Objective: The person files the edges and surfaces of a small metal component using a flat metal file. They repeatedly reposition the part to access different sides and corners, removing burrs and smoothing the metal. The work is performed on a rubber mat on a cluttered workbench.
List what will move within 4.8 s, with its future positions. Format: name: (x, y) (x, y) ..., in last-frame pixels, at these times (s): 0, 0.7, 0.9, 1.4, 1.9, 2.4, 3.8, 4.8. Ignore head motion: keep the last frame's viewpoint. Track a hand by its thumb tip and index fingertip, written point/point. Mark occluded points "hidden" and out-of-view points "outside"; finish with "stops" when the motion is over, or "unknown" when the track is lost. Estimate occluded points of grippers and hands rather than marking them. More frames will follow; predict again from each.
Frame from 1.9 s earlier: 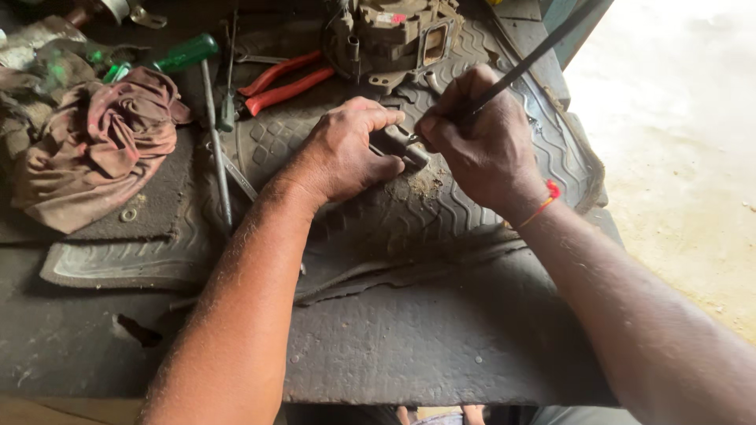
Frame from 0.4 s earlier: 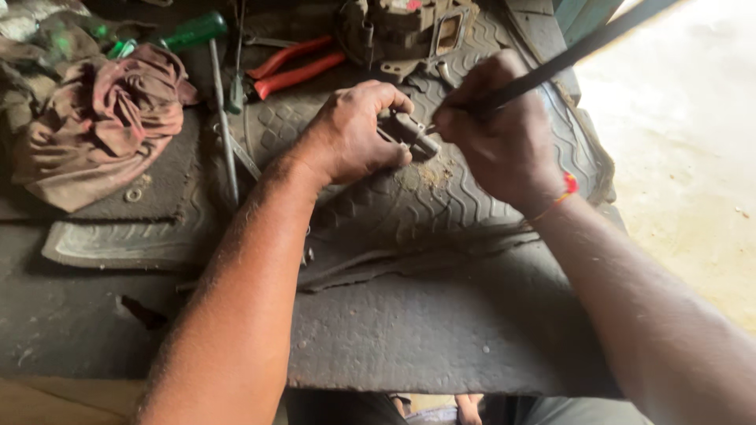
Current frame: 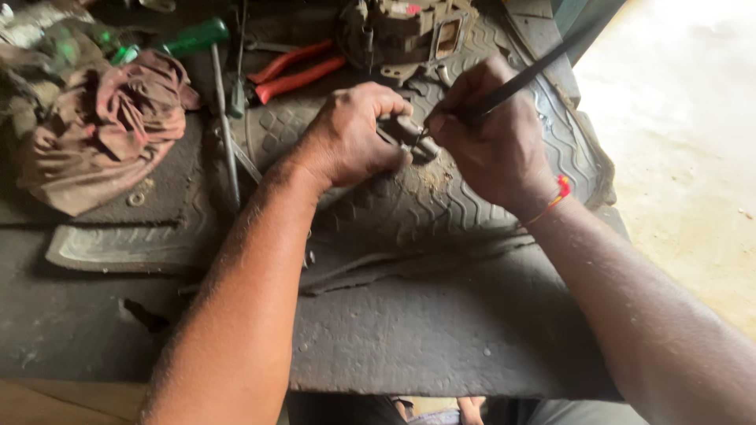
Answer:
long flat metal file blade: (539, 67) (500, 62) (503, 56) (471, 57) (454, 65) (445, 66) (452, 70) (440, 75)
left hand: (401, 161)/(404, 116) (399, 152)/(414, 94) (408, 144)/(420, 67) (399, 142)/(426, 74) (398, 142)/(420, 77) (401, 140)/(421, 75) (386, 138)/(412, 70) (389, 134)/(419, 63)
right hand: (440, 121)/(460, 100) (436, 115)/(464, 104) (452, 118)/(465, 93) (446, 105)/(440, 80) (435, 124)/(425, 94) (430, 133)/(422, 97) (439, 113)/(435, 94) (430, 117)/(416, 86)

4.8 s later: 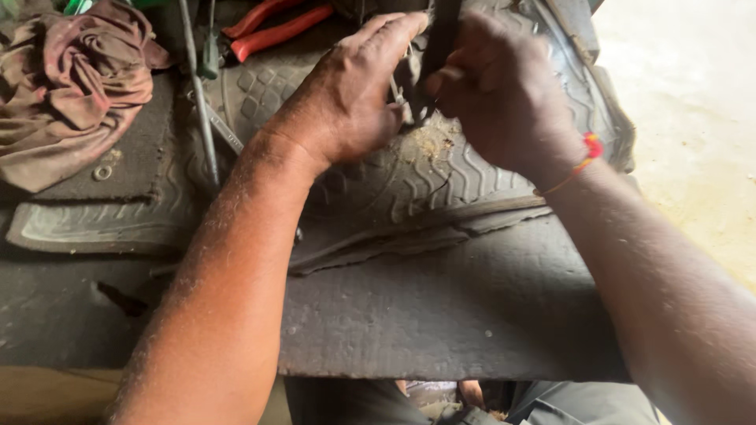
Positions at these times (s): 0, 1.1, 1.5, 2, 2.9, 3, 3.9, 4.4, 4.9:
small metal flanged pipe fitting: (408, 85) (416, 80) (413, 76) (412, 77) (410, 74) (406, 84) (413, 66) (408, 57) (405, 68)
long flat metal file blade: (443, 26) outside outside outside outside outside outside outside (493, 4)
left hand: (383, 98)/(418, 12) (395, 79)/(418, 21) (392, 77)/(415, 21) (388, 69)/(414, 18) (386, 73)/(415, 22) (388, 72)/(419, 18) (416, 78)/(427, 26) (410, 79)/(417, 28) (406, 80)/(412, 30)
right hand: (430, 78)/(415, 40) (447, 51)/(466, 39) (451, 43)/(462, 28) (461, 57)/(460, 32) (441, 66)/(449, 49) (435, 78)/(443, 60) (443, 85)/(449, 75) (449, 36)/(457, 21) (446, 62)/(443, 44)

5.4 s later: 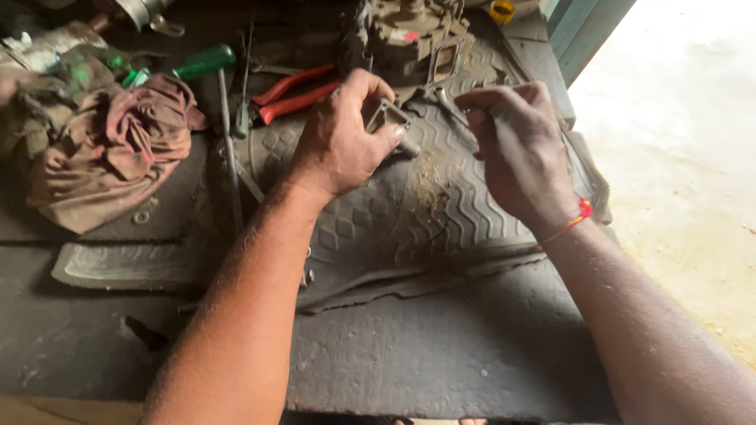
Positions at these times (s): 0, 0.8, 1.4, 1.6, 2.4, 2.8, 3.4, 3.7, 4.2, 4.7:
small metal flanged pipe fitting: (391, 125) (391, 132) (393, 135) (393, 129) (398, 133) (397, 136) (392, 134) (391, 130) (390, 147) (390, 156)
long flat metal file blade: (515, 153) (442, 280) (522, 255) (502, 266) (495, 244) (495, 236) (497, 255) (503, 239) (481, 240) (489, 239)
left hand: (400, 130)/(386, 97) (405, 149)/(389, 115) (400, 156)/(391, 123) (402, 152)/(398, 120) (398, 152)/(402, 124) (399, 157)/(409, 130) (389, 158)/(400, 127) (387, 154)/(398, 128) (390, 163)/(403, 133) (394, 190)/(402, 145)
right hand: (481, 116)/(466, 108) (466, 136)/(451, 119) (460, 157)/(455, 138) (449, 177)/(441, 137) (449, 159)/(430, 124) (438, 149)/(428, 112) (441, 164)/(428, 132) (438, 156)/(425, 122) (423, 157)/(411, 126) (439, 152)/(429, 116)

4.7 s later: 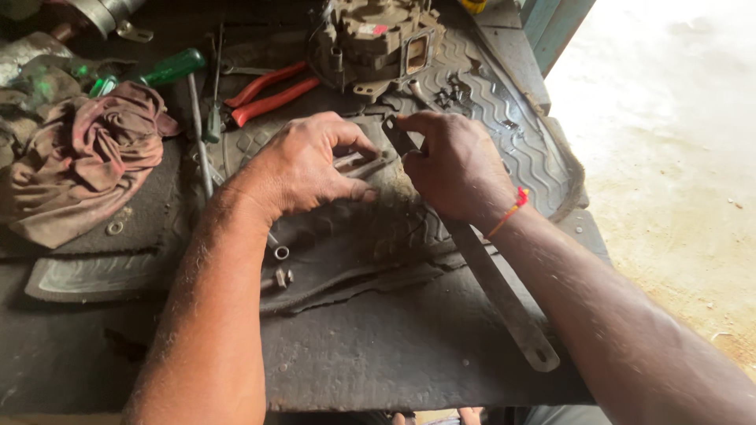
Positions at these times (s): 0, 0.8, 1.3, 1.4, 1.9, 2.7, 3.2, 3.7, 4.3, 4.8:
small metal flanged pipe fitting: (361, 164) (357, 159) (363, 157) (361, 161) (355, 154) (357, 154) (357, 155) (358, 155) (358, 149) (363, 149)
long flat metal file blade: (465, 240) (461, 250) (487, 234) (483, 236) (462, 256) (466, 252) (480, 259) (463, 245) (472, 248) (465, 244)
left hand: (368, 198)/(373, 152) (363, 196)/(348, 138) (374, 199)/(356, 141) (371, 200)/(358, 138) (371, 194)/(353, 133) (366, 193)/(355, 133) (366, 194)/(356, 135) (367, 191)/(356, 130) (370, 191)/(362, 123) (370, 182)/(361, 125)
right hand: (410, 157)/(398, 121) (407, 175)/(386, 142) (440, 151)/(426, 110) (439, 154)/(423, 111) (405, 173)/(386, 133) (408, 171)/(382, 143) (413, 177)/(385, 148) (399, 160)/(373, 134) (418, 167)/(397, 131) (394, 156)/(389, 124)

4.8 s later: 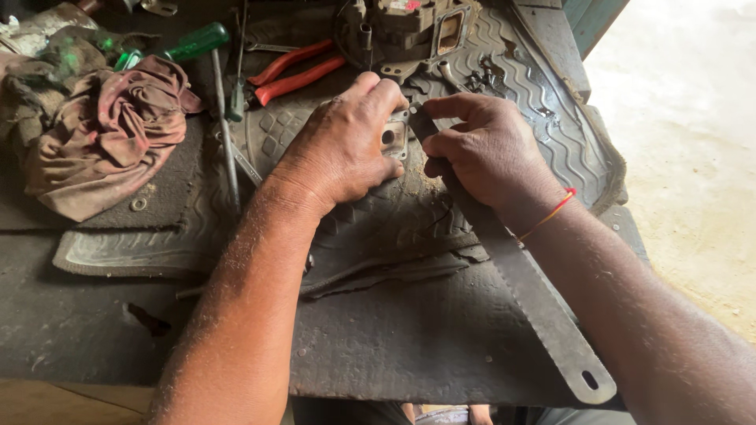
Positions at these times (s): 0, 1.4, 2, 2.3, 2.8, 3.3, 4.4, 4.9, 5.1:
long flat metal file blade: (496, 238) (481, 245) (477, 243) (481, 245) (488, 234) (477, 223) (490, 240) (488, 220) (488, 225)
left hand: (400, 170)/(395, 109) (400, 166)/(385, 106) (400, 164)/(382, 119) (403, 168)/(386, 127) (407, 175)/(383, 129) (407, 168)/(391, 136) (416, 168)/(387, 134) (409, 162)/(399, 128) (413, 160)/(399, 122)
right hand: (428, 143)/(423, 109) (438, 154)/(421, 122) (440, 154)/(415, 121) (442, 160)/(419, 124) (443, 140)/(425, 107) (434, 137)/(419, 109) (445, 149)/(424, 124) (455, 134)/(439, 98) (457, 131)/(443, 88)

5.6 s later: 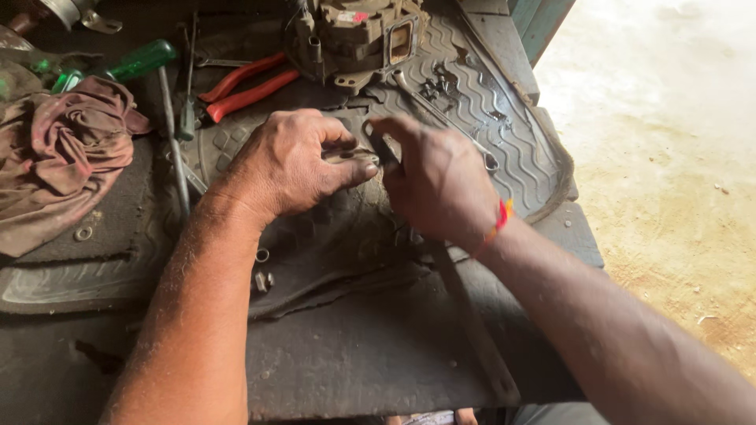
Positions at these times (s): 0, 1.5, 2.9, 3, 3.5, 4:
long flat metal file blade: (441, 255) (453, 252) (445, 244) (436, 260) (453, 247) (457, 234)
left hand: (371, 172)/(350, 145) (360, 130)/(338, 147) (364, 173)/(353, 138) (360, 167)/(347, 134) (363, 164)/(347, 143) (362, 187)/(353, 143)
right hand: (399, 170)/(380, 130) (394, 165)/(374, 127) (398, 153)/(380, 114) (392, 172)/(373, 127) (407, 160)/(389, 119) (423, 151)/(408, 110)

